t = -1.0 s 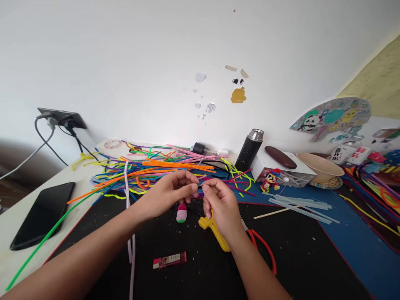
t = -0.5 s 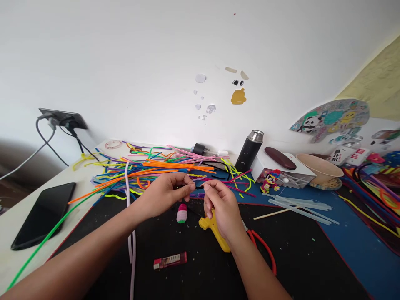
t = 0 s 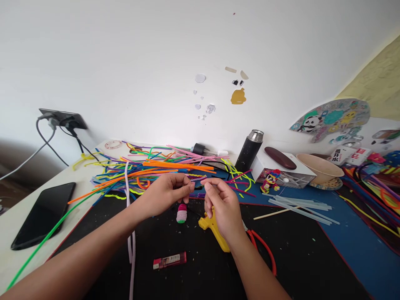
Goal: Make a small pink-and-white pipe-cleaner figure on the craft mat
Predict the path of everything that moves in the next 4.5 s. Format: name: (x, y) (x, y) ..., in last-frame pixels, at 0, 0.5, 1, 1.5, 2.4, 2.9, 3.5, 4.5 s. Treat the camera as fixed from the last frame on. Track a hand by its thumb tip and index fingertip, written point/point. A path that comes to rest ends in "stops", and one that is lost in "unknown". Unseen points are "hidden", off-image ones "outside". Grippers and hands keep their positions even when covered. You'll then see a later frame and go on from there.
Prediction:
right hand: (206, 181)/(201, 185) (204, 183)/(199, 187) (202, 184)/(200, 189) (203, 183)/(201, 188) (200, 186)/(201, 189) stops

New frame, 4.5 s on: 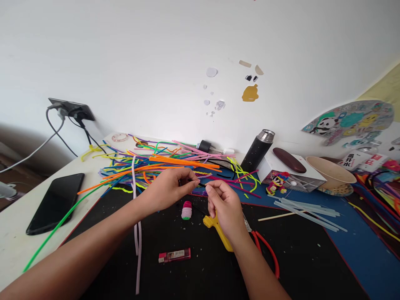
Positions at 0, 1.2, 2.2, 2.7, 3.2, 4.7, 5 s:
right hand: (207, 184)/(207, 189) (206, 186)/(206, 190) (205, 186)/(206, 191) (205, 186)/(205, 190) (207, 185)/(206, 190) (201, 197)/(200, 202) (205, 188)/(203, 190)

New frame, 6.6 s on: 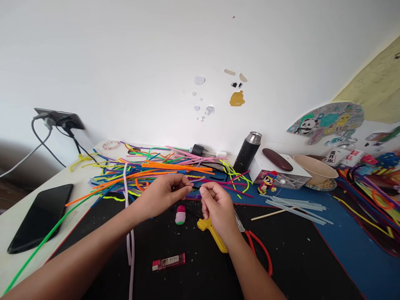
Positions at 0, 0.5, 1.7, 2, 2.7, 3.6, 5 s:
short black pipe cleaner: (196, 187) (190, 180) (185, 181) (186, 180) (183, 177) (183, 176) (185, 193)
red and yellow scissors: (242, 230) hidden (242, 230) (243, 231) (253, 232) (230, 230) (200, 228)
left hand: (194, 188)/(188, 194) (186, 180)/(182, 187) (183, 179)/(179, 186) (183, 179)/(178, 187) (183, 177)/(177, 184) (181, 176)/(176, 184) (177, 198)/(173, 199)
right hand: (200, 186)/(200, 192) (215, 180)/(213, 185) (248, 243)/(243, 231) (249, 245)/(244, 233) (252, 241)/(251, 240) (252, 230)/(213, 233) (190, 227)/(190, 241)

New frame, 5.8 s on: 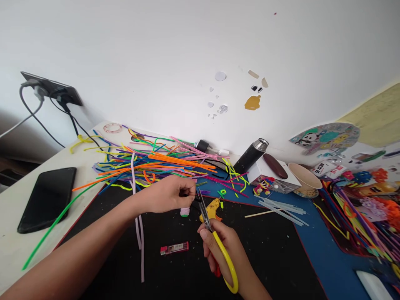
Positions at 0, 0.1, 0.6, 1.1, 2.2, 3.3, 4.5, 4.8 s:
short black pipe cleaner: (198, 194) (197, 195) (195, 198) (194, 205) (191, 194) hidden hidden (192, 177)
red and yellow scissors: (209, 227) (209, 227) (207, 231) (203, 240) (202, 238) (238, 227) stops
left hand: (191, 201)/(186, 203) (190, 201)/(186, 202) (187, 205)/(183, 207) (185, 213)/(183, 216) (187, 198)/(183, 200) (186, 193)/(181, 195) (186, 190)/(180, 191) (193, 180)/(186, 185)
right hand: (200, 226)/(198, 237) (198, 227)/(198, 237) (195, 231)/(198, 242) (189, 239)/(198, 254) (193, 237)/(197, 251) (236, 211)/(232, 210) (206, 179)/(204, 180) (200, 180)/(200, 182)

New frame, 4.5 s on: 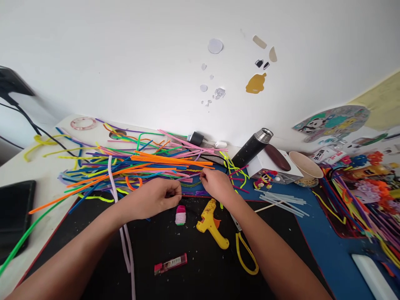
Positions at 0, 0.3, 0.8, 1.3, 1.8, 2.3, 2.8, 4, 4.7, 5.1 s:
short black pipe cleaner: hidden (186, 183) (192, 186) (200, 197) (197, 204) (198, 195) (202, 199) (184, 182) (174, 171) (170, 169)
tiny black pipe-cleaner piece: hidden (194, 183) (201, 202) (202, 207) (201, 207) (199, 211) (202, 209) hidden hidden (162, 236)
left hand: (180, 199)/(173, 201) (187, 186)/(179, 192) (200, 193)/(192, 192) (207, 209)/(196, 207) (207, 213)/(195, 211) (204, 204)/(192, 207) (207, 208)/(193, 214) (197, 189)/(196, 195) (186, 178)/(189, 186) (182, 173)/(185, 182)
right hand: (203, 178)/(201, 179) (197, 182)/(197, 184) (203, 200)/(204, 203) (202, 207)/(203, 211) (199, 211)/(201, 214) (203, 212)/(201, 212) (204, 209)/(203, 207) (192, 237)/(193, 243) (168, 232)/(166, 234) (174, 231)/(169, 232)

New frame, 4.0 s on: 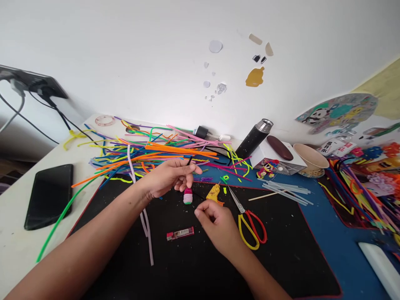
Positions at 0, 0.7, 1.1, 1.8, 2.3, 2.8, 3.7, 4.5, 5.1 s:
short black pipe cleaner: (189, 162) (181, 152) (178, 150) (185, 156) (198, 172) (204, 183) (202, 184) (202, 180) (201, 172)
left hand: (200, 166)/(200, 174) (191, 156)/(194, 165) (188, 153)/(191, 162) (190, 161)/(192, 168) (200, 176)/(195, 176) (203, 185)/(199, 189) (195, 186)/(192, 189) (197, 182)/(195, 187) (195, 174)/(193, 181)
right hand: (197, 210)/(198, 216) (177, 209)/(175, 211) (182, 207)/(178, 209) (187, 214)/(182, 216) (203, 191)/(201, 190) (208, 185)/(206, 188) (207, 186)/(205, 188) (207, 181)/(208, 187) (206, 172)/(205, 177)

